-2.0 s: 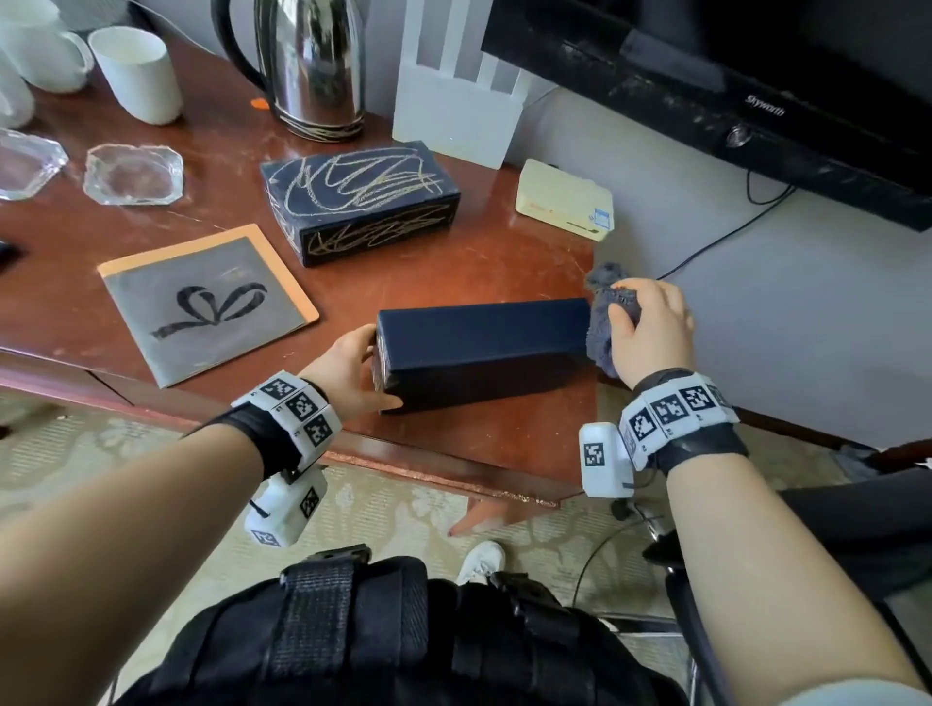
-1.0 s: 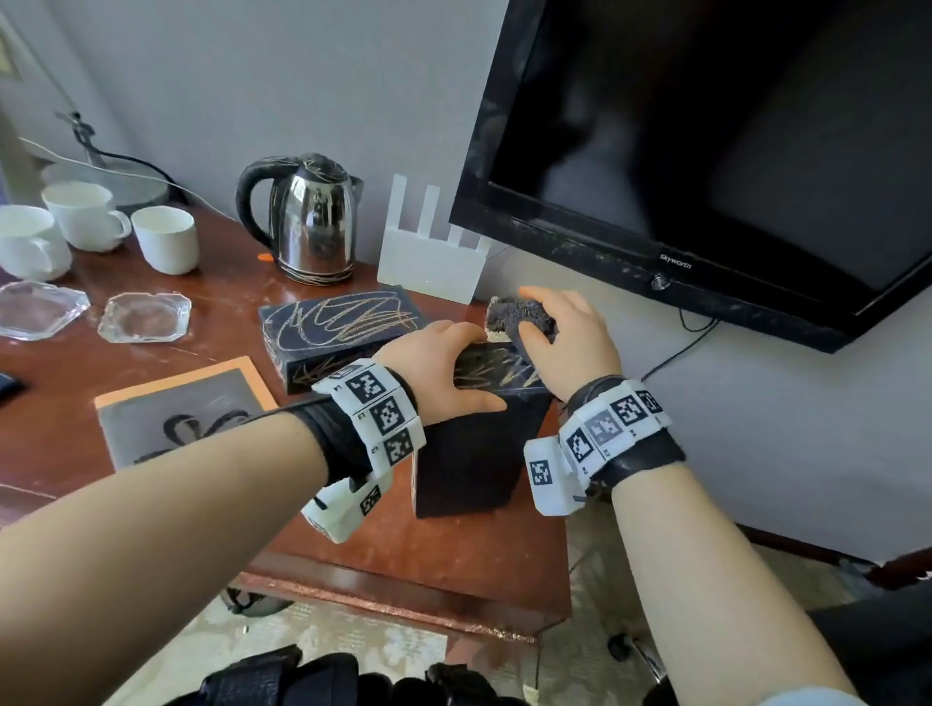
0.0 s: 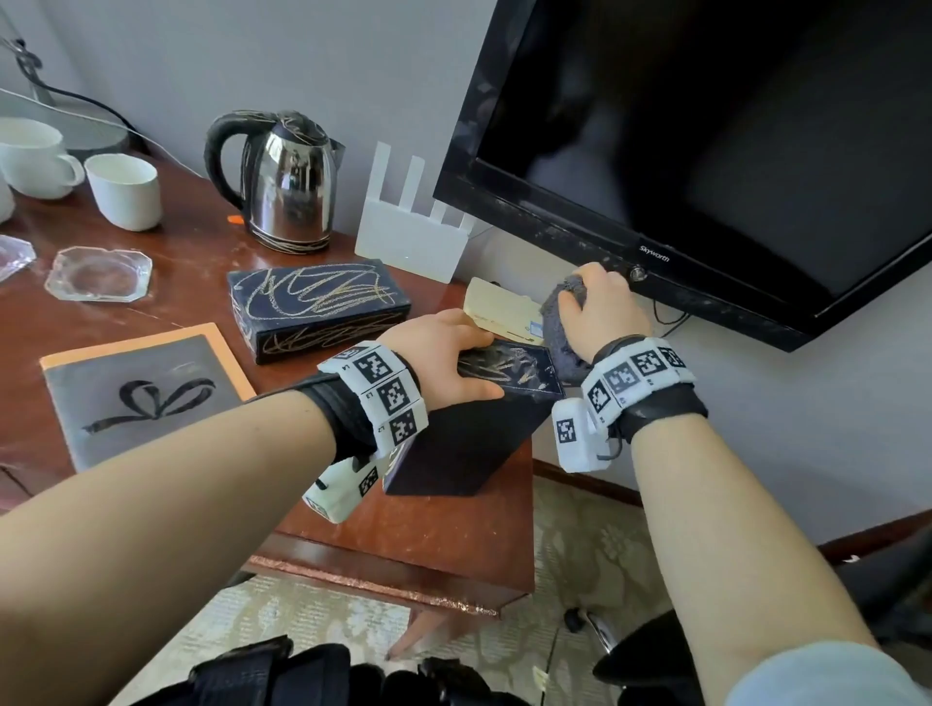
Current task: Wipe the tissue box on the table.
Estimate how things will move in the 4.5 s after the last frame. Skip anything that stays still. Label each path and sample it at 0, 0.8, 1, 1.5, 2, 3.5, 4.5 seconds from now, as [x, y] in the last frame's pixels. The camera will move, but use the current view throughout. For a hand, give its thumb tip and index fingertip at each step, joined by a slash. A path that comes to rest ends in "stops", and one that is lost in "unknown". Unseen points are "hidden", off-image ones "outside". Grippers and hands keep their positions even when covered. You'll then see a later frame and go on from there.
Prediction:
gray cleaning cloth: [562, 328] [530, 344] [542, 386] [525, 378] [522, 343] [501, 358] [554, 351]
left hand: [506, 384]/[495, 328] [506, 383]/[494, 328] [505, 384]/[493, 329] [504, 384]/[484, 337] [499, 392]/[486, 337] [488, 438]/[458, 359] [479, 442]/[429, 374]
right hand: [568, 288]/[573, 281] [520, 330]/[525, 321] [520, 372]/[515, 360] [503, 365]/[506, 354] [515, 337]/[524, 316] [497, 355]/[504, 320] [553, 341]/[544, 311]

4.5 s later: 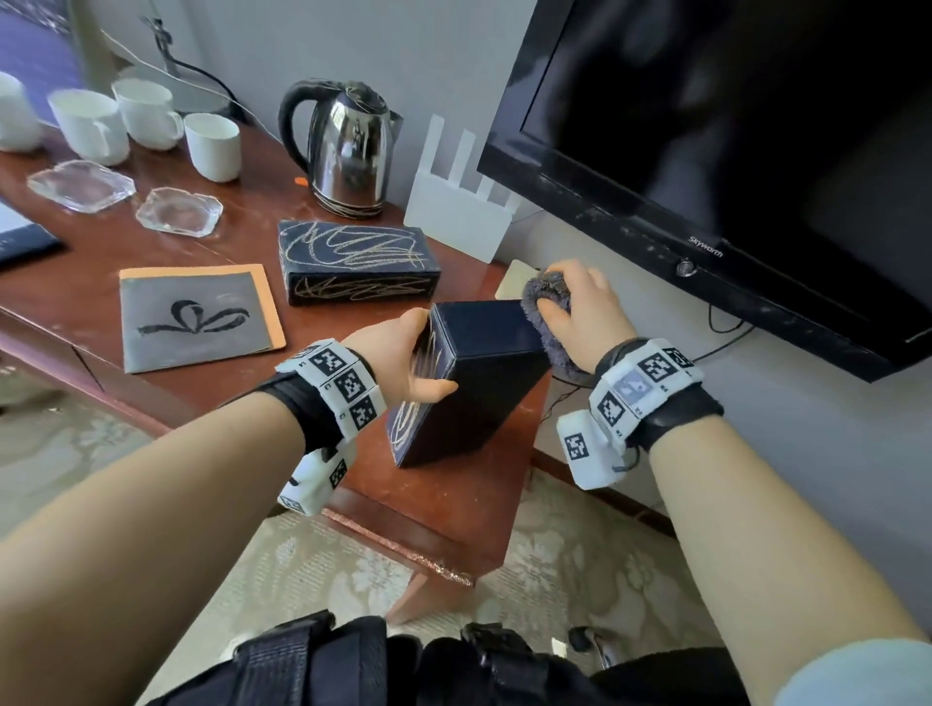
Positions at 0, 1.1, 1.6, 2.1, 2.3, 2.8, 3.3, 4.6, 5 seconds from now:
dark navy tissue box with oval slot: [469, 378] [466, 375] [424, 417] [390, 434] [405, 423] [401, 441] [402, 443] [379, 441] [383, 435]
gray cleaning cloth: [546, 313] [538, 305] [524, 362] [445, 376] [500, 377] [466, 369] [459, 371] [414, 404] [410, 392]
left hand: [452, 389]/[421, 321] [437, 432]/[406, 357] [423, 404]/[399, 344] [409, 403]/[383, 358] [411, 407]/[384, 361] [406, 422]/[395, 371] [408, 423]/[395, 369] [382, 442]/[354, 374] [381, 442]/[353, 374]
right hand: [544, 301]/[542, 272] [544, 313]/[538, 281] [522, 356]/[531, 329] [429, 426]/[438, 387] [497, 371]/[502, 346] [464, 363]/[462, 343] [462, 371]/[451, 357] [413, 400]/[398, 382] [412, 397]/[396, 379]

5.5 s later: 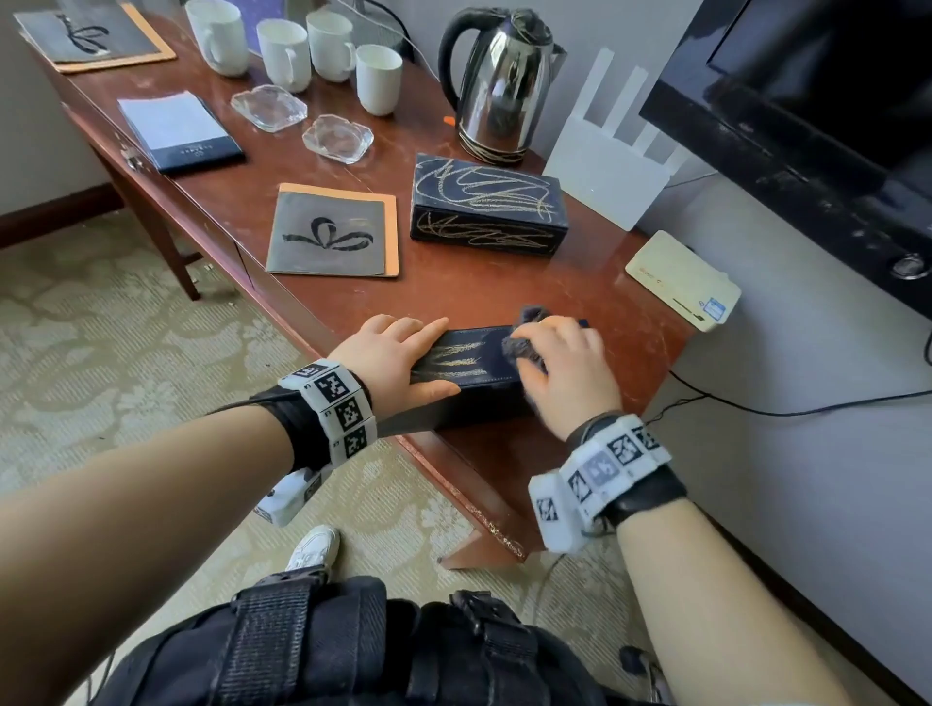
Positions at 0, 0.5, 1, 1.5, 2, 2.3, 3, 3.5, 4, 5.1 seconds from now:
dark navy tissue box with oval slot: [463, 378] [498, 366] [518, 334] [511, 334] [505, 337] [529, 326] [518, 330] [514, 337] [548, 340] [525, 271]
gray cleaning cloth: [524, 344] [587, 327] [575, 300] [540, 309] [519, 301] [453, 325] [478, 286] [580, 310] [461, 300] [662, 313]
left hand: [457, 380]/[446, 309] [487, 365]/[475, 300] [451, 340]/[464, 271] [455, 348]/[468, 274] [456, 349]/[458, 278] [453, 350]/[450, 272] [448, 365]/[445, 301] [447, 365]/[444, 299] [447, 369]/[444, 304] [500, 244]/[498, 170]
right hand: [526, 352]/[514, 330] [587, 319]/[588, 288] [576, 299]/[583, 285] [541, 309]/[546, 290] [521, 297]/[526, 279] [448, 331]/[445, 309] [473, 272]/[477, 257] [578, 300]/[585, 282] [463, 304]/[459, 280] [667, 264]/[685, 244]

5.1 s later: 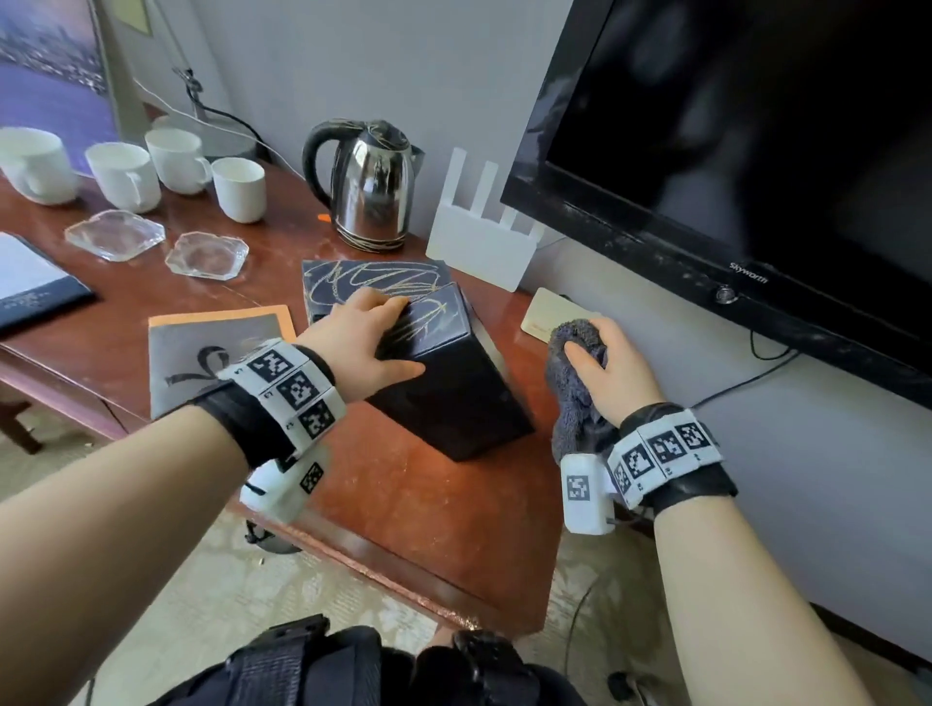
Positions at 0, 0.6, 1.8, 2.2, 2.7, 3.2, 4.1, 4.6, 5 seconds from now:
dark navy tissue box with oval slot: [451, 378] [455, 390] [458, 393] [459, 393] [455, 396] [452, 396] [435, 386] [427, 389] [425, 390]
gray cleaning cloth: [575, 386] [508, 295] [568, 367] [527, 333] [509, 333] [506, 335] [468, 294] [427, 296] [443, 299]
left hand: [423, 361]/[403, 289] [482, 339]/[469, 284] [481, 334]/[478, 284] [482, 336]/[470, 280] [482, 336]/[470, 279] [482, 339]/[463, 274] [452, 367]/[430, 302] [448, 368]/[428, 311] [447, 364]/[425, 312]
right hand: [569, 345]/[576, 322] [496, 286]/[490, 267] [553, 356]/[526, 347] [523, 322]/[498, 312] [507, 329]/[485, 322] [501, 327]/[478, 320] [469, 290]/[458, 269] [433, 295]/[413, 278] [447, 299]/[428, 278]

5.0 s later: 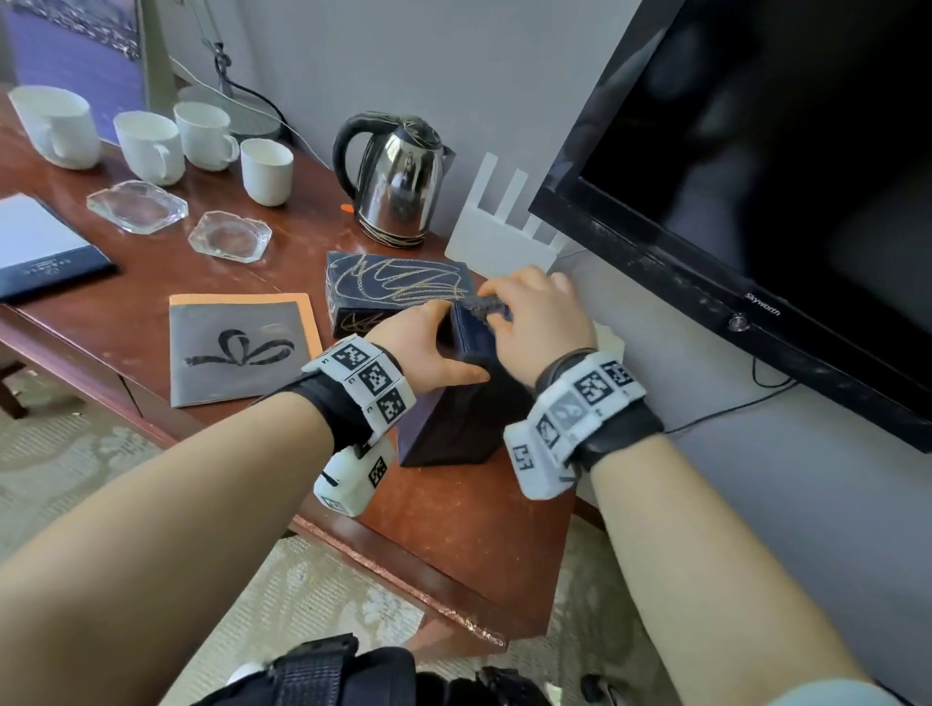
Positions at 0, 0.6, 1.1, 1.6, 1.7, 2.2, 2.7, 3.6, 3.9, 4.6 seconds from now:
dark navy tissue box with oval slot: [460, 396] [464, 408] [481, 392] [465, 407] [465, 406] [477, 390] [421, 423] [396, 440] [383, 440] [436, 424]
gray cleaning cloth: [488, 309] [471, 341] [546, 339] [471, 335] [477, 342] [543, 347] [538, 408] [522, 467] [526, 474] [551, 494]
left hand: [487, 373]/[465, 318] [481, 375]/[463, 319] [449, 409]/[442, 319] [453, 407]/[438, 314] [453, 405]/[442, 320] [459, 408]/[448, 335] [442, 435]/[444, 355] [446, 457]/[448, 396] [346, 369]/[309, 342] [370, 367]/[341, 358]
right hand: [493, 310]/[474, 287] [486, 355]/[467, 327] [559, 343]/[548, 313] [486, 369]/[467, 351] [496, 373]/[481, 357] [536, 373]/[536, 347] [522, 376]/[511, 348] [504, 453]/[484, 439] [511, 453]/[501, 446] [548, 466]/[544, 473]

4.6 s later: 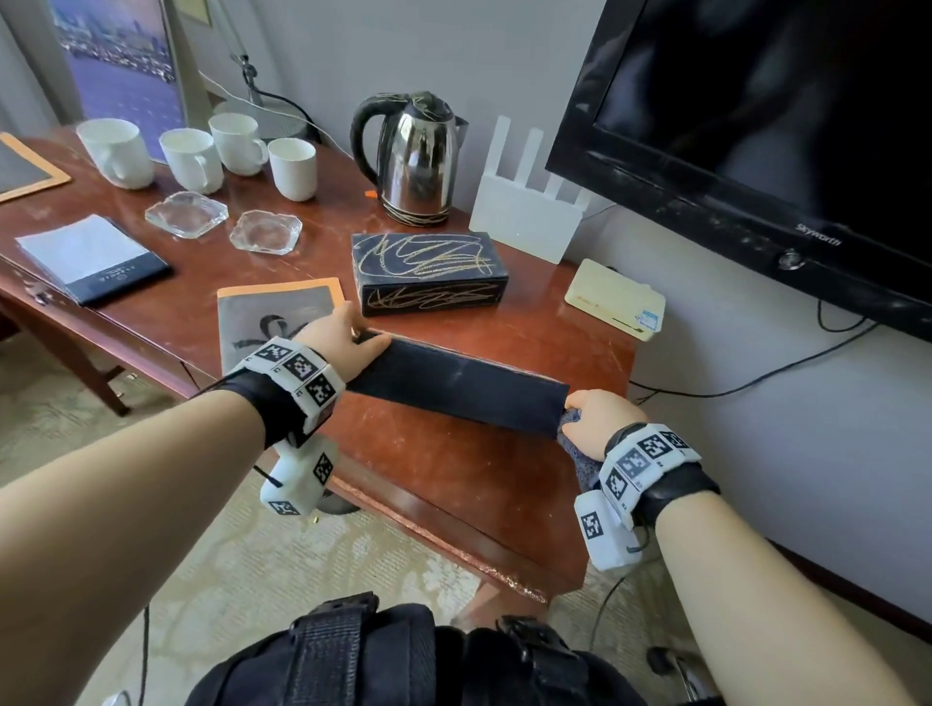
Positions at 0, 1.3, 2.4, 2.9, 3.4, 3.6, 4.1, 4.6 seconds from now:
dark navy tissue box with oval slot: [454, 384] [463, 432] [460, 430] [458, 430] [460, 433] [456, 430] [450, 429] [446, 422]
gray cleaning cloth: [577, 448] [558, 480] [513, 486] [504, 466] [535, 440] [518, 450] [443, 441] [402, 440]
left hand: [385, 331]/[359, 326] [432, 463]/[375, 385] [431, 465]/[377, 387] [432, 465]/[379, 387] [433, 463]/[381, 386] [417, 461]/[382, 384] [381, 464]/[390, 374] [370, 466]/[389, 373]
right hand: [571, 421]/[569, 429] [545, 469]/[524, 466] [507, 474]/[486, 467] [504, 453]/[482, 444] [532, 406]/[524, 383] [528, 444]/[516, 427] [437, 462]/[427, 437] [399, 447]/[389, 427]

